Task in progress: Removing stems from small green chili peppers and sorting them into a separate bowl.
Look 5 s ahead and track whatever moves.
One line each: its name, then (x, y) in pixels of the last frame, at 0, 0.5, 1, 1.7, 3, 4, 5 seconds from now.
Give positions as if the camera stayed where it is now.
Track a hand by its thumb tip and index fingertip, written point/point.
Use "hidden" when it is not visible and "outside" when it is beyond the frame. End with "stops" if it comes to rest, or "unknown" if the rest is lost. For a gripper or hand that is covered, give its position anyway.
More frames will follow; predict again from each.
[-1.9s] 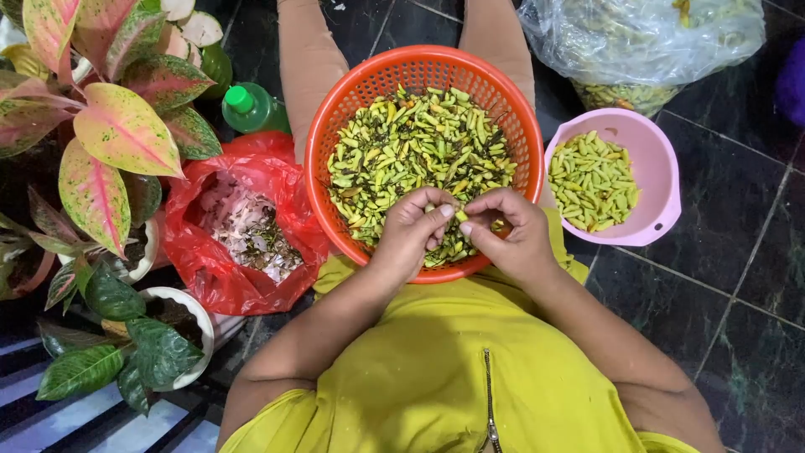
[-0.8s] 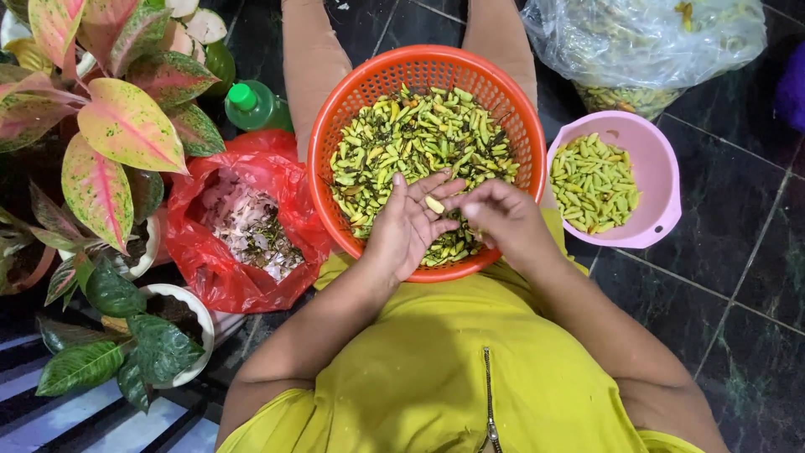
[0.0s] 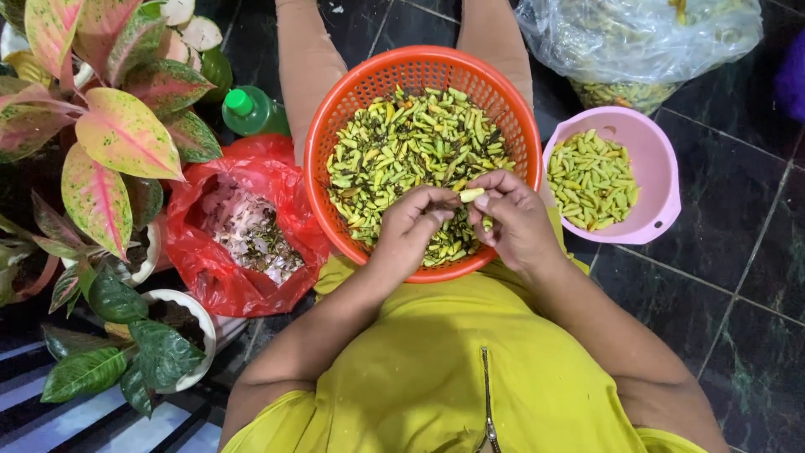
pale yellow-green chili pepper: (472, 195) (459, 205) (623, 155) hidden hidden hidden hidden
small green chili pepper: hidden hidden hidden hidden (454, 189) (459, 207) hidden
left hand: (441, 212)/(457, 200) (437, 203)/(446, 202) (274, 201)/(289, 196) (372, 178)/(376, 144) (444, 201)/(445, 188) (445, 214)/(449, 214) (423, 176)/(420, 168)
right hand: (480, 198)/(474, 184) (467, 212)/(464, 196) (635, 163)/(636, 147) (494, 195)/(498, 163) (459, 196)/(457, 184) (465, 198)/(456, 195) (423, 208)/(427, 204)

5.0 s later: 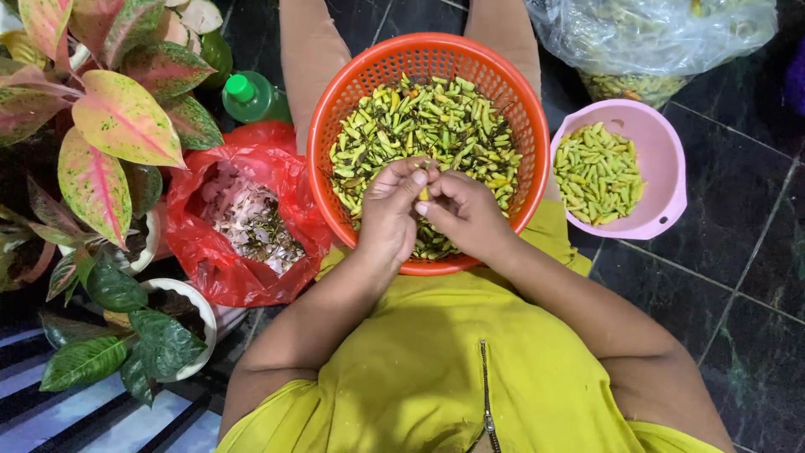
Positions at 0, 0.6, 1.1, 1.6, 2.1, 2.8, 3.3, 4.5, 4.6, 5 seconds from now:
yellow-orange chili pepper: (424, 194) (451, 193) (459, 191) hidden hidden hidden hidden hidden hidden hidden
small green chili pepper: hidden hidden hidden hidden hidden (438, 189) (455, 229) hidden hidden hidden
left hand: (426, 173)/(423, 165) (437, 193)/(430, 181) (425, 197)/(419, 183) (236, 233)/(236, 230) (324, 169)/(325, 156) (419, 183)/(425, 181) (424, 250)/(424, 243) (478, 133)/(468, 105) (476, 140)/(471, 112) (436, 195)/(454, 179)
right hand: (425, 206)/(429, 201) (463, 193)/(460, 202) (471, 185)/(469, 206) (638, 188)/(642, 174) (523, 192)/(519, 178) (446, 208)/(448, 176) (462, 228)/(464, 221) (511, 179)/(510, 175) stops

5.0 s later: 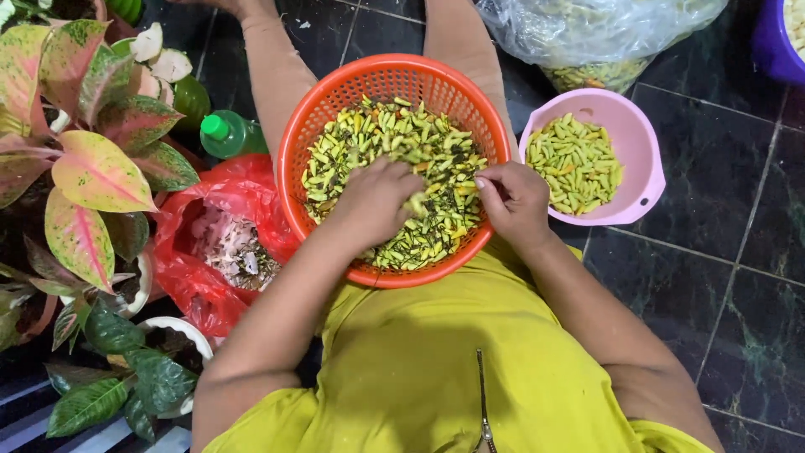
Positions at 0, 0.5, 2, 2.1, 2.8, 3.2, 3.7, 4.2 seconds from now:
small green chili pepper: hidden hidden (425, 212) (444, 199) hidden hidden hidden hidden
small green chili pepper: hidden hidden hidden hidden hidden hidden (404, 227) (493, 176)
left hand: (406, 205)/(422, 187) (332, 209)/(359, 182) (400, 219)/(405, 218) (377, 211)/(386, 209) (352, 212)/(357, 203) (350, 205)/(349, 195) (397, 230)/(394, 220) (346, 217)/(350, 212)
right hand: (479, 182)/(478, 177) (469, 184)/(465, 175) (435, 203)/(429, 203) (455, 189)/(447, 185) (441, 187)/(426, 181) (418, 218)/(411, 214) (405, 231)/(412, 229) (492, 189)/(500, 178)

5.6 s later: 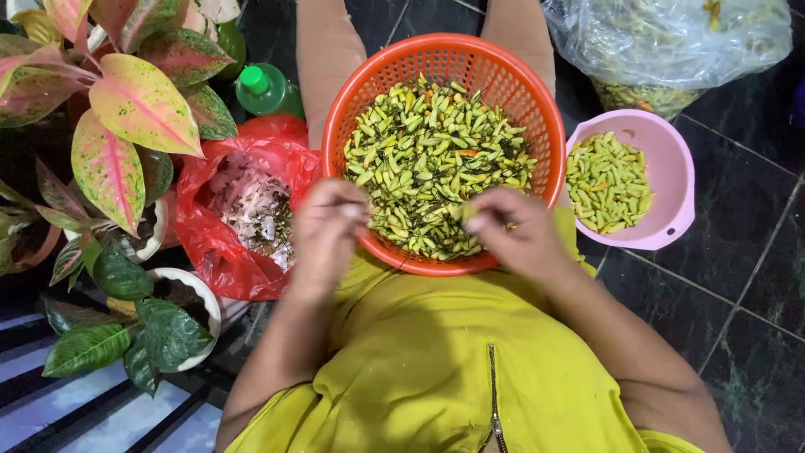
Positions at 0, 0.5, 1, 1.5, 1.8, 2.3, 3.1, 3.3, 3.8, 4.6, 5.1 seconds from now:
small green chili pepper: hidden hidden hidden (456, 209) (462, 212) (458, 237) (455, 225) (455, 224) (478, 234) hidden hidden
left hand: (359, 204)/(357, 193) (294, 193)/(290, 182) (393, 171)/(398, 161) (454, 227)/(449, 217) (461, 221)/(453, 197) (447, 220)/(449, 224) (446, 220)/(453, 215) (445, 219)/(451, 217) (438, 228)/(444, 219) (403, 184)/(397, 172) (416, 193)/(417, 196)
right hand: (472, 219)/(468, 212) (643, 198)/(658, 171) (547, 194)/(545, 168) (462, 216)/(461, 200) (466, 217)/(472, 208) (461, 246)/(471, 245) (461, 229)/(465, 228) (461, 231)/(464, 228) (487, 233)/(492, 229) (589, 179)/(590, 160) (511, 209)/(505, 192)

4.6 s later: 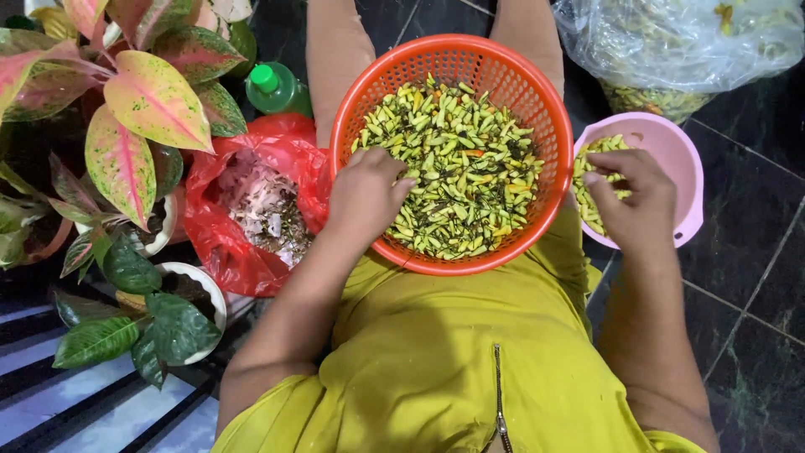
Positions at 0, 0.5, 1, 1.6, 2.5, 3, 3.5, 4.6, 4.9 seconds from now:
small green chili pepper: hidden hidden (456, 197) (460, 203) (481, 210) (461, 206) (461, 216) hidden hidden
left hand: (406, 182)/(401, 171) (419, 191)/(420, 194) (456, 206)/(455, 201) (455, 207)/(456, 195) (447, 203)/(451, 197) (446, 203)/(447, 195) (443, 207)/(448, 209) (263, 199)/(243, 202) (271, 196)/(250, 204)
right hand: (592, 178)/(593, 159) (514, 207)/(508, 191) (466, 200)/(467, 189) (468, 208)/(473, 199) (485, 207)/(477, 193) (465, 220)/(469, 209) (463, 220)/(469, 222) (638, 202)/(648, 184) (618, 167)/(621, 148)

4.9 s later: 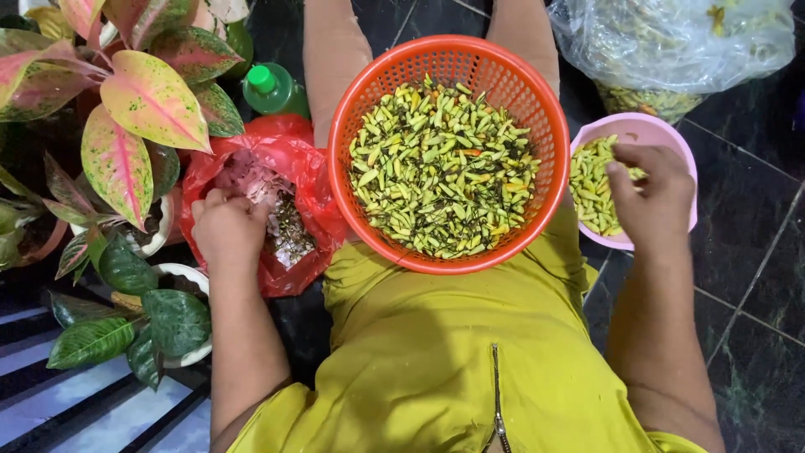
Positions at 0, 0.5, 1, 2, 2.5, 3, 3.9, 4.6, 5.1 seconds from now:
left hand: (270, 198)/(249, 206) (372, 187)/(375, 174) (391, 178)/(390, 149) (457, 208)/(453, 173) (453, 201)/(449, 186) (455, 201)/(449, 181) (447, 192)/(444, 189) (441, 192)/(434, 183) (446, 206)/(435, 198)
right hand: (616, 169)/(619, 151) (445, 212)/(435, 184) (448, 220)/(441, 188) (461, 201)/(462, 186) (473, 197)/(463, 183) (467, 201)/(465, 193) (462, 195)/(463, 191) (459, 199)/(457, 191) (463, 214)/(466, 209)

